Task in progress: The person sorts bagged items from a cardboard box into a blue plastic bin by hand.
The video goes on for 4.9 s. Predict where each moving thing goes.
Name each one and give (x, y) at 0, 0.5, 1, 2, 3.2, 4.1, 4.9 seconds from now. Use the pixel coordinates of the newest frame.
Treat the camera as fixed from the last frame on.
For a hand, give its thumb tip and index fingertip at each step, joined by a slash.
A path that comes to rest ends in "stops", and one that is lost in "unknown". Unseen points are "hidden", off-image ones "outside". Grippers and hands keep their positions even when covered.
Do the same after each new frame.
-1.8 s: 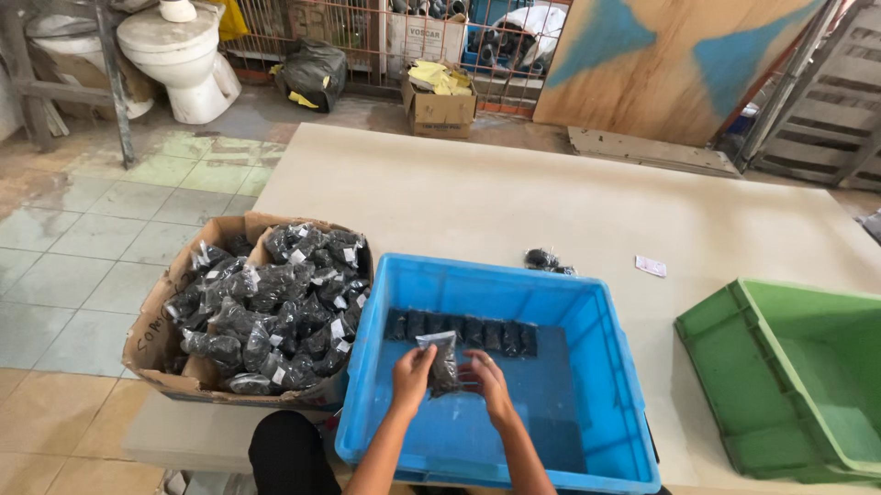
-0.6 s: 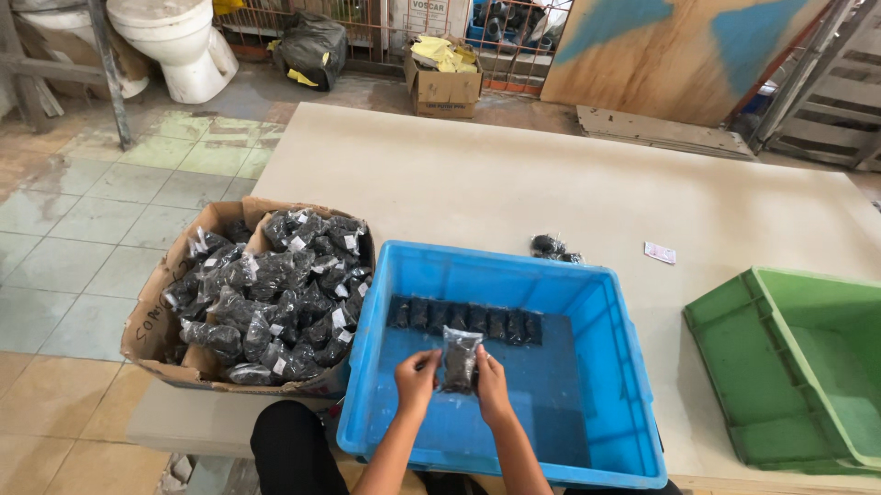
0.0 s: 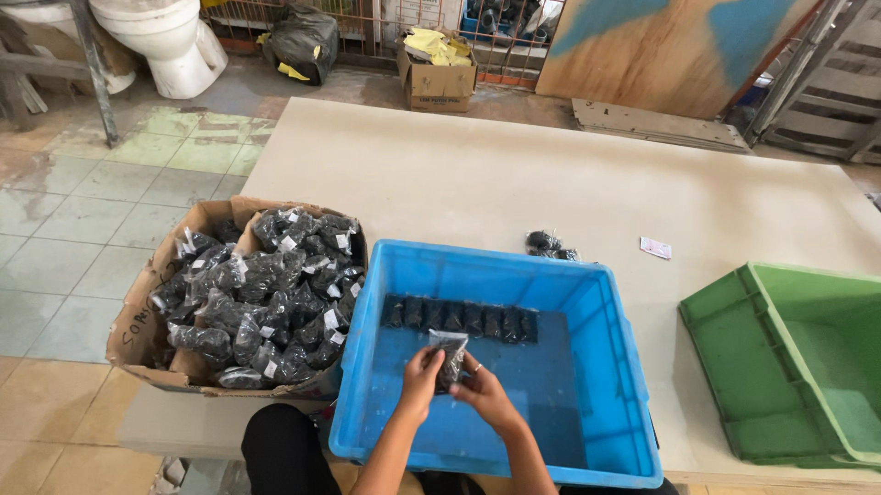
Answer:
clear bag of small black parts: (447, 360) (472, 364) (552, 329) stops
clear bag of small black parts: hidden hidden hidden hidden (287, 338) (471, 351) (469, 371)
left hand: (445, 356)/(447, 352) (462, 340)/(468, 351) (554, 350)/(550, 313) (541, 363)/(541, 333) (257, 324)/(240, 324) (478, 393)/(489, 388) (469, 362)/(472, 361)
right hand: (451, 393)/(455, 354) (464, 402)/(494, 342) (537, 365)/(564, 310) (535, 363)/(555, 323) (285, 353)/(286, 328) (483, 356)/(474, 353) (482, 381)/(481, 355)

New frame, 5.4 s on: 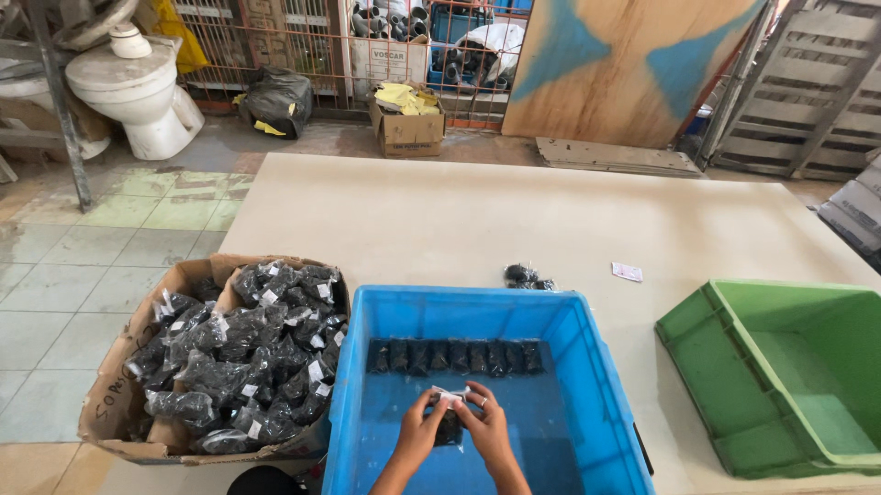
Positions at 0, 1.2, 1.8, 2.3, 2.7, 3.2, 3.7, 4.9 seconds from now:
clear bag of small black parts: (449, 418) (438, 404) (440, 402) (443, 388) (441, 380) (424, 392) (432, 413) (448, 398)
left hand: (447, 406)/(449, 401) (448, 412)/(448, 401) (452, 422)/(440, 399) (457, 426)/(443, 382) (450, 419)/(436, 373) (432, 389)/(428, 384) (440, 404)/(436, 391) (437, 387)/(413, 371)
right hand: (459, 407)/(456, 406) (446, 426)/(443, 413) (446, 433)/(453, 403) (453, 418)/(457, 401) (449, 405)/(449, 396) (448, 425)/(447, 408) (446, 417)/(436, 407) (444, 402)/(445, 388)

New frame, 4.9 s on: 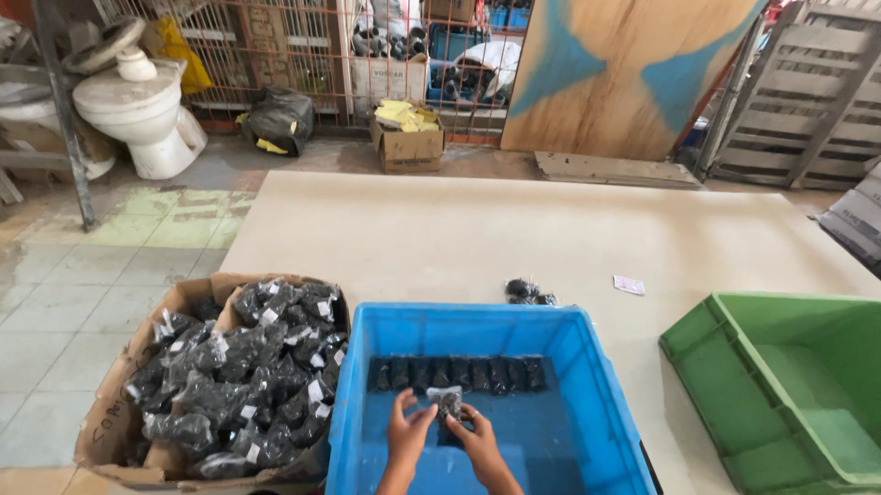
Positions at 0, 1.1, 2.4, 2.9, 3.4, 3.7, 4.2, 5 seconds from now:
clear bag of small black parts: (449, 415) (447, 408) (443, 428) (437, 431) (444, 443) (448, 446) (442, 450) (452, 438)
left hand: (438, 404)/(414, 387) (448, 401)/(455, 387) (437, 410)/(442, 428) (434, 406)/(444, 408) (445, 415)/(458, 417) (446, 423)/(457, 430) (440, 418)/(450, 419) (455, 474)/(454, 469)
right hand: (445, 419)/(446, 405) (447, 424)/(451, 402) (448, 449)/(452, 412) (440, 442)/(436, 437) (442, 451)/(440, 428) (449, 439)/(445, 428) (450, 430)/(441, 437) (466, 415)/(460, 425)

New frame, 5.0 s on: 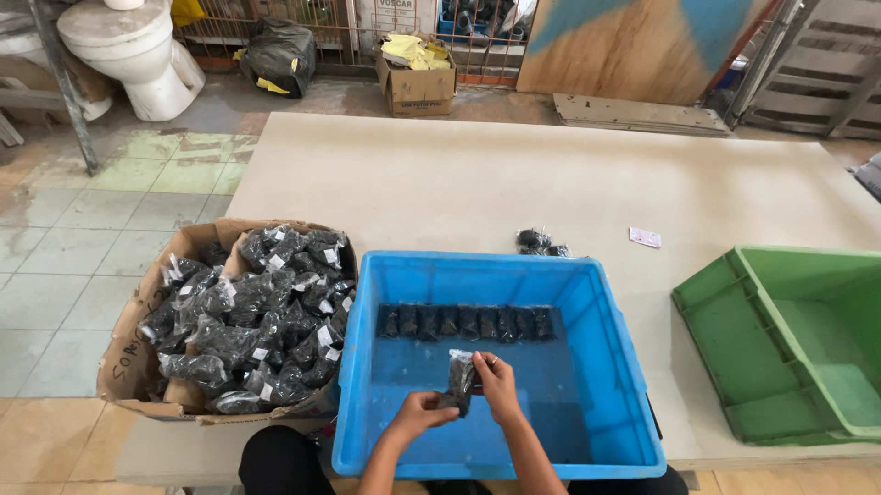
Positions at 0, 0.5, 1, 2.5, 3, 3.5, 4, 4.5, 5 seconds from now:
clear bag of small black parts: (461, 381) (468, 361) (467, 367) (564, 311) (564, 312) (560, 316) (551, 322) (559, 324) (559, 324)
left hand: (463, 414)/(462, 409) (468, 390)/(467, 391) (463, 414)/(470, 381) (570, 331)/(567, 319) (570, 329)/(563, 303) (557, 329)/(557, 303) (542, 344)/(545, 312) (524, 372)/(518, 322) (515, 373)/(505, 338)
right hand: (475, 360)/(469, 368) (461, 404)/(486, 337) (468, 411)/(484, 341) (565, 325)/(562, 312) (559, 335)/(558, 311) (547, 334)/(550, 319) (558, 337)/(558, 315) (531, 357)/(537, 337) (521, 365)/(530, 331)

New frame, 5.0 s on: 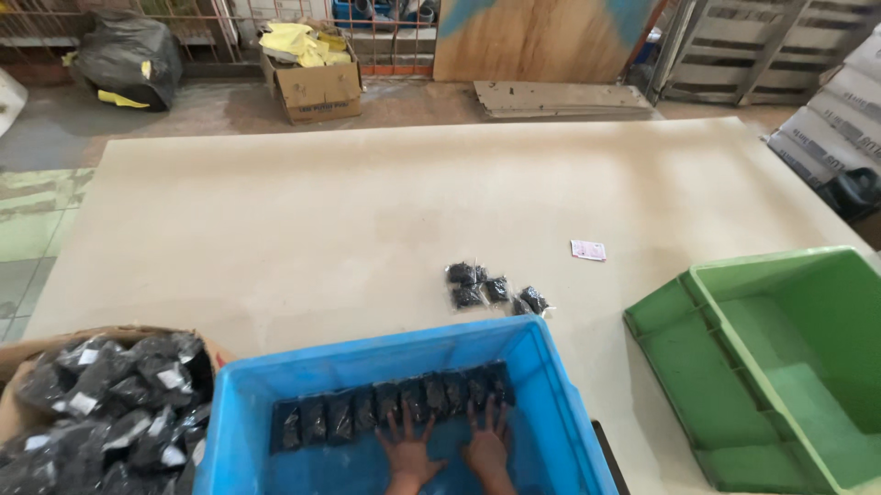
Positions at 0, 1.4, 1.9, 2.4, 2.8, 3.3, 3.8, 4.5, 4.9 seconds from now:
left hand: (454, 472)/(437, 419) outside outside outside outside/(349, 490) outside outside outside outside
right hand: (461, 452)/(469, 401) outside outside outside/(194, 480) outside/(349, 477) outside outside/(364, 492) outside outside

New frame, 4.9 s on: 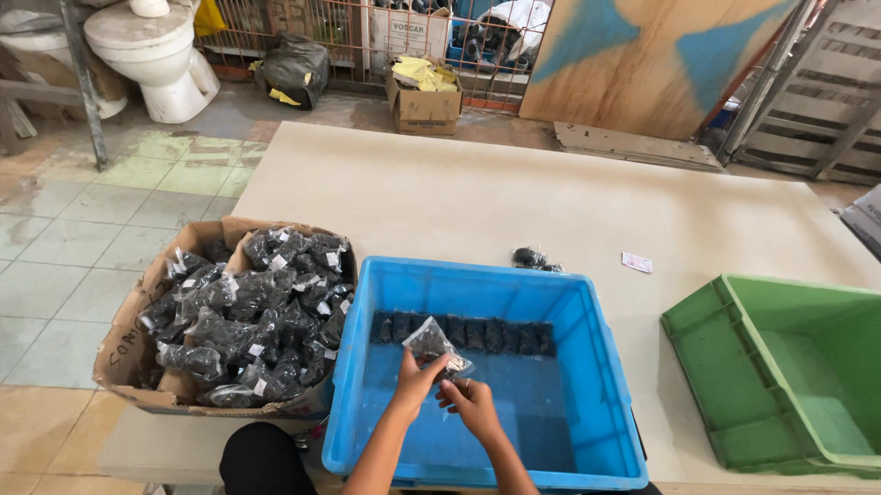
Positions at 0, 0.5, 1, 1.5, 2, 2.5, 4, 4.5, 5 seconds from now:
clear bag of small black parts: (435, 351) (429, 358) (439, 357) (448, 361) (460, 370) (454, 372) stops
left hand: (448, 362)/(431, 348) (435, 356)/(427, 352) (450, 361)/(449, 345) (454, 381)/(454, 369) (462, 390)/(463, 379) (464, 384)/(464, 374) (452, 373)/(451, 368) (463, 396)/(459, 386) (455, 398)/(452, 392)
right hand: (445, 389)/(440, 403) (443, 397)/(436, 412) (451, 377)/(447, 359) (457, 379)/(453, 364) (462, 366)/(457, 378) (460, 372)/(453, 372) (446, 401)/(440, 371) (461, 368)/(456, 376) (447, 368)/(464, 385)

